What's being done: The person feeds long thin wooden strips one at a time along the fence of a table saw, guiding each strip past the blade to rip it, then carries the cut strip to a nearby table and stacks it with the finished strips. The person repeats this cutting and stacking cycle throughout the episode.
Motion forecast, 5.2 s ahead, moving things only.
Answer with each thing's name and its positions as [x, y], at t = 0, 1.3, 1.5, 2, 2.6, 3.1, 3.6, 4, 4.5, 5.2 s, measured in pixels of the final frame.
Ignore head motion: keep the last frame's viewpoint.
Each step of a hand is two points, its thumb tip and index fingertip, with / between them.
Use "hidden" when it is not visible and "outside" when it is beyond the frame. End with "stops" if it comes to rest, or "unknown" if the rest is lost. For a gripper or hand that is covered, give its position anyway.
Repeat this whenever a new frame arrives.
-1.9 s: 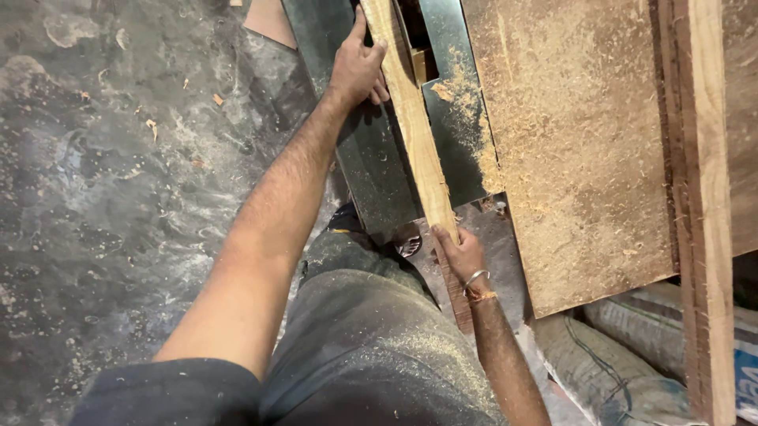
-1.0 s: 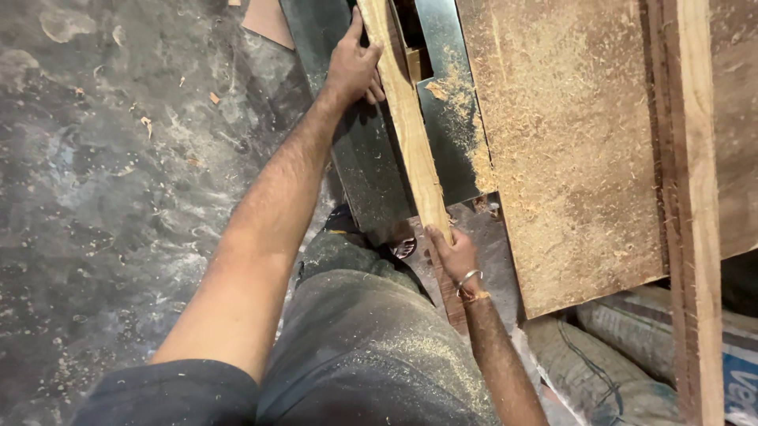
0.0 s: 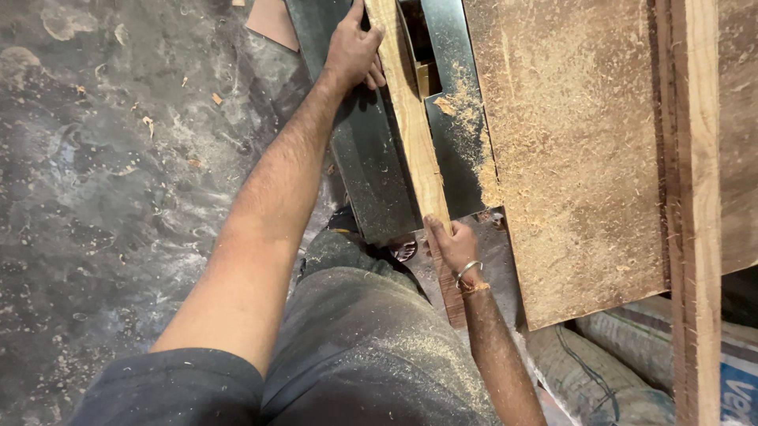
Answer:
long pale wooden strip: [415, 124] [415, 134] [419, 141] [423, 158] [422, 153] [419, 145] [418, 138] [417, 128] [414, 122] [412, 117]
left hand: [381, 28]/outside [403, 117]/[378, 80] [403, 116]/[378, 79] [402, 113]/[376, 76] [398, 100]/[373, 63] [395, 89]/[370, 53] [392, 76]/[367, 40] [390, 67]/[365, 30] [386, 54]/[362, 17] [382, 36]/outside
right hand: [430, 218]/[435, 238] [430, 208]/[437, 233] [431, 222]/[435, 235] [449, 280]/[446, 288] [447, 270]/[444, 279] [445, 262]/[441, 271] [444, 254]/[439, 264] [442, 247]/[438, 259] [439, 239]/[435, 250] [435, 226]/[433, 242]

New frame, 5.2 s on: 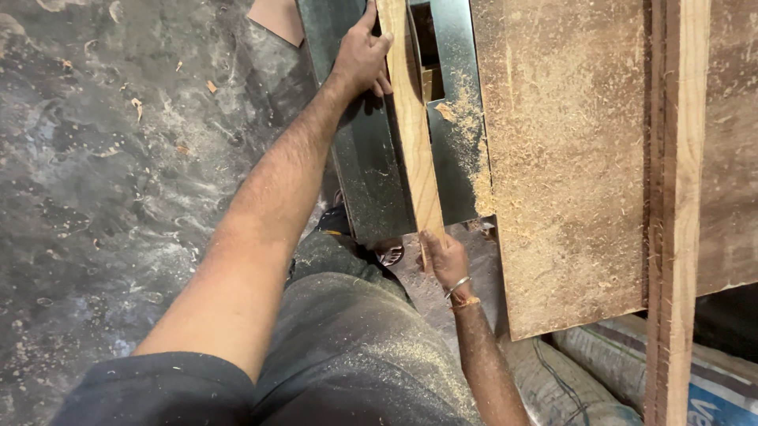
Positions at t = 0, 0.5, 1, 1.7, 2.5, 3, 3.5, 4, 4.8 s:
long pale wooden strip: [412, 121] [412, 114] [413, 129] [409, 113] [414, 140] [415, 148] [416, 143] [414, 135] [411, 122]
left hand: [389, 37]/outside [386, 19]/outside [393, 58]/[370, 18] [389, 15]/outside [408, 129]/[384, 87] [405, 121]/[380, 80] [404, 111]/[379, 70] [402, 102]/[377, 59] [400, 83]/[374, 41]
right hand: [427, 231]/[423, 246] [425, 220]/[424, 239] [429, 245]/[427, 259] [423, 217]/[425, 237] [429, 236]/[426, 249] [428, 243]/[415, 256] [427, 236]/[413, 250] [425, 228]/[411, 242] [422, 214]/[406, 228]

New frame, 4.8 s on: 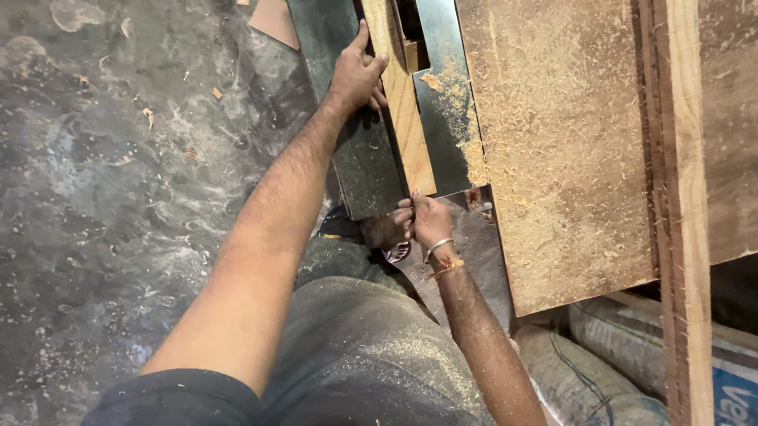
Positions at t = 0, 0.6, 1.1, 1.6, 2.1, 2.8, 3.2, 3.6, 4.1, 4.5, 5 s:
long pale wooden strip: [400, 97] [398, 86] [395, 78] [393, 66] [391, 60] [389, 53] [387, 48] [386, 43] [383, 39] [383, 35] [383, 31]
left hand: [386, 57]/[359, 19] [383, 43]/[356, 2] [381, 34]/outside [379, 28]/outside [376, 20]/outside [374, 7]/outside outside outside outside outside outside
right hand: [417, 190]/[402, 206] [415, 180]/[398, 196] [412, 173]/[396, 190] [411, 169]/[395, 184] [410, 162]/[393, 177] [408, 151]/[391, 167] [405, 144]/[388, 160] [404, 135]/[387, 152] [401, 125]/[383, 142] [399, 118]/[381, 135] [397, 110]/[378, 126]

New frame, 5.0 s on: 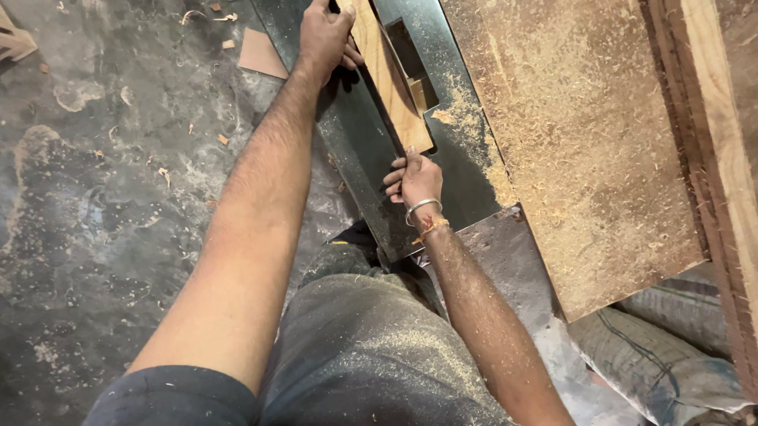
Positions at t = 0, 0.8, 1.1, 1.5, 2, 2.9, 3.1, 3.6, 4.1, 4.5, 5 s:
long pale wooden strip: [385, 76] [379, 66] [380, 65] [381, 67] [380, 63] [348, 40] [327, 28] [321, 139] [278, 216] [228, 243] [64, 309]
left hand: [354, 2]/outside outside outside outside outside outside outside [297, 99]/[312, 108] [264, 172]/[299, 170] [261, 222]/[284, 217] [110, 299]/[174, 313]
right hand: [413, 146]/[396, 165] [404, 129]/[388, 149] [411, 142]/[393, 160] [410, 139]/[393, 157] [407, 127]/[389, 146] [358, 102]/[356, 123] [330, 106]/[337, 120] [340, 238]/[345, 243] [302, 351]/[316, 346] [257, 383]/[275, 372] [129, 403]/[130, 396]

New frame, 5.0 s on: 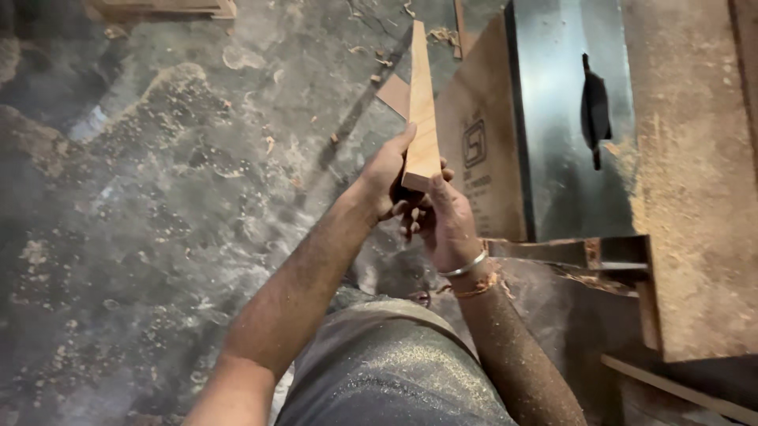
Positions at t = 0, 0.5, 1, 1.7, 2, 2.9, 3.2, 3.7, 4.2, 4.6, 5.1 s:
long pale wooden strip: [420, 101] [327, 63] outside outside outside outside outside outside outside stops
left hand: [409, 126]/[443, 160] [316, 141]/[332, 161] [221, 17]/[242, 32] outside outside outside outside outside outside outside outside
right hand: [434, 184]/[409, 192] [361, 144]/[346, 153] [318, 3]/[297, 14] outside outside outside outside outside outside outside outside

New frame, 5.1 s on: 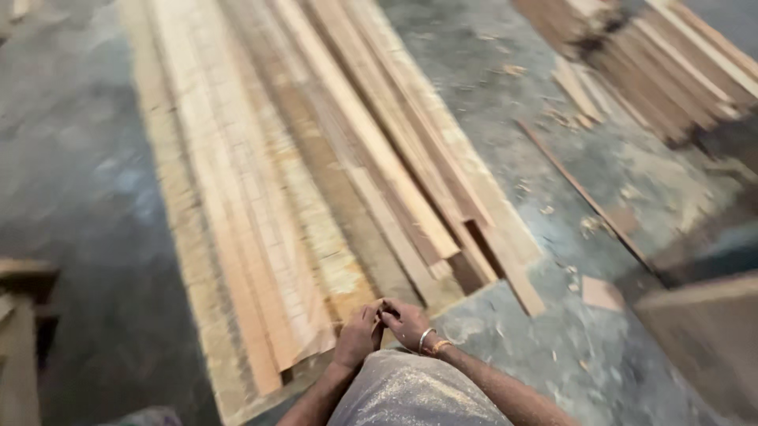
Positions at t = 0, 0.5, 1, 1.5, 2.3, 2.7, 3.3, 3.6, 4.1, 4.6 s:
left hand: [383, 322]/[380, 302] [560, 331]/[577, 338] outside outside outside outside outside outside outside outside
right hand: [382, 314]/[381, 302] [577, 332]/[569, 318] outside/[709, 405] outside outside outside outside outside outside outside

